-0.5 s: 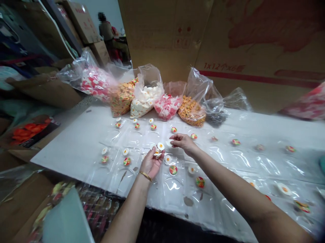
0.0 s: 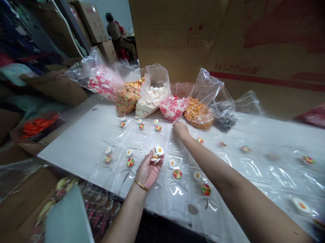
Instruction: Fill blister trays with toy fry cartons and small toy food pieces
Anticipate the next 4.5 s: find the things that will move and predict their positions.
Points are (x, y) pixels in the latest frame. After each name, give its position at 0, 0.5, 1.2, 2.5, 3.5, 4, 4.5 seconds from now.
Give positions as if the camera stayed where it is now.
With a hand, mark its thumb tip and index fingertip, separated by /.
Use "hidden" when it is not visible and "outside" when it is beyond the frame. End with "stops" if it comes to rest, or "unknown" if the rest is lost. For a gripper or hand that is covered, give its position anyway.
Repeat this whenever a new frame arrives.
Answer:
handful of toy fried eggs: (157, 155) (165, 155) (169, 165) (194, 166) (209, 173) (235, 171) (227, 181)
toy fried egg: hidden hidden hidden hidden (239, 140) (254, 144) (254, 144)
toy fried egg: hidden hidden hidden hidden hidden (230, 167) (272, 145)
left hand: (154, 152)/(155, 150) (161, 151)/(163, 150) (170, 157)/(172, 154) (198, 168)/(193, 157) (212, 170)/(208, 166) (239, 171)/(229, 164) (233, 176)/(229, 170)
right hand: (176, 128)/(173, 129) (179, 132)/(175, 131) (200, 130)/(198, 129) unknown

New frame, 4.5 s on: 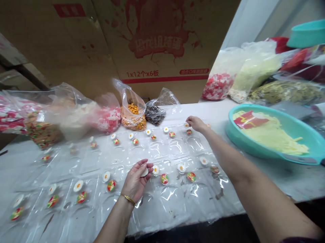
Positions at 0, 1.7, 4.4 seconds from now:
toy fried egg: (186, 125) (181, 128) (181, 128)
left hand: (147, 164)/(146, 160) (145, 165)/(147, 159) (82, 191)/(87, 184)
right hand: (187, 123)/(184, 124) (205, 119)/(202, 119) (128, 103)/(129, 104)

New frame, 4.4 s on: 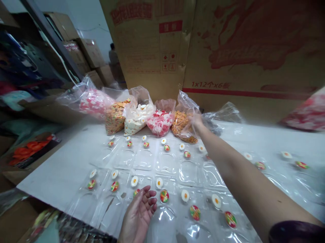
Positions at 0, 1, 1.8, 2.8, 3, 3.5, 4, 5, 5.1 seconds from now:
handful of orange toy food pieces: hidden (230, 237) outside outside outside outside outside outside outside
left hand: (146, 192)/(149, 187) (216, 212)/(230, 212) (236, 242)/(249, 242) (258, 242)/outside outside outside outside outside outside
right hand: (187, 112)/(186, 113) outside/(223, 216) outside outside outside outside outside outside outside/(268, 242)

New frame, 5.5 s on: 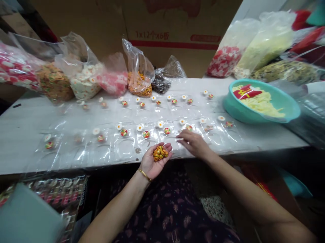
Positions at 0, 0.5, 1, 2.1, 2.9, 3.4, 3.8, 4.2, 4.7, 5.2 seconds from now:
handful of orange toy food pieces: (160, 153) (146, 160) (139, 156) (125, 155) (109, 162) (112, 160) (105, 162) (94, 169) (80, 182) (78, 179)
orange toy food piece: hidden hidden hidden (135, 146) (139, 138) hidden hidden hidden hidden hidden
orange toy food piece: hidden hidden hidden hidden hidden hidden (118, 154) (109, 155) (114, 136) hidden
left hand: (159, 146)/(163, 144) (146, 152)/(149, 149) (136, 149)/(139, 146) (131, 149)/(128, 147) (112, 155)/(109, 153) (114, 153)/(112, 151) (115, 154)/(114, 154) (103, 159)/(103, 160) (86, 172)/(88, 171) (85, 169)/(86, 168)
right hand: (177, 141)/(174, 140) (167, 138)/(164, 139) (161, 141)/(154, 139) (136, 145)/(138, 148) (140, 139)/(141, 139) (138, 138)/(138, 139) (116, 156)/(115, 156) (106, 159)/(109, 155) (116, 135)/(115, 136) (116, 141)/(116, 141)

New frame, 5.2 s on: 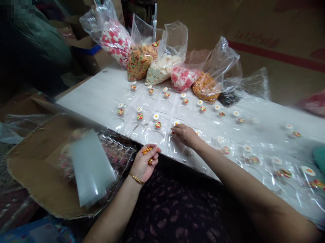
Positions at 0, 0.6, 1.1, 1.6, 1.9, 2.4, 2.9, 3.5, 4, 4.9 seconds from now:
handful of orange toy food pieces: (149, 155) (148, 150) (129, 152) (129, 145) (131, 142) (125, 144) (112, 141) (104, 139) (93, 140) (107, 124)
orange toy food piece: hidden hidden hidden hidden hidden (143, 121) (135, 118) (126, 114) hidden hidden
left hand: (158, 149)/(155, 147) (158, 142)/(154, 143) (130, 143)/(131, 141) (130, 136)/(129, 138) (133, 134)/(130, 134) (127, 133)/(125, 134) (111, 132)/(112, 130) (103, 129)/(106, 129) (93, 133)/(93, 129) (104, 112)/(109, 118)
right hand: (174, 133)/(172, 134) (160, 145)/(158, 143) (153, 123)/(152, 124) (153, 123)/(152, 125) (153, 127)/(153, 130) (140, 122)/(139, 122) (132, 120)/(133, 121) (120, 114)/(119, 113) (113, 112)/(114, 111) (114, 107)/(113, 107)

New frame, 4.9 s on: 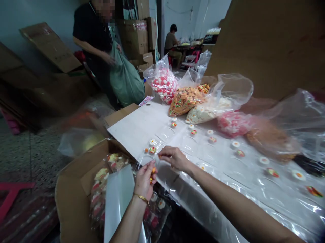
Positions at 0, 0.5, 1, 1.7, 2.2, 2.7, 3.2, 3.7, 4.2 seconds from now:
handful of orange toy food pieces: (152, 175) (131, 176) (141, 171) (162, 176) (160, 180) (162, 179) (168, 176) (184, 178) (183, 181)
orange toy food piece: (160, 156) hidden hidden (170, 124) stops
orange toy food piece: hidden hidden hidden (179, 151) (190, 131) (189, 131) (191, 131) (192, 134) (192, 134)
left hand: (153, 161)/(153, 164) (133, 165)/(133, 170) (143, 161)/(143, 160) (167, 162)/(163, 164) (162, 170)/(163, 167) (165, 169)/(165, 167) (170, 168)/(170, 162) (191, 165)/(186, 164) (189, 170)/(186, 168)
right hand: (162, 154)/(160, 153) (169, 123)/(169, 124) (173, 127)/(171, 128) (181, 152)/(178, 152) (191, 130)/(190, 131) (192, 133)/(190, 132) (193, 134)/(188, 134) (188, 168)/(182, 164) (214, 140)/(212, 139)

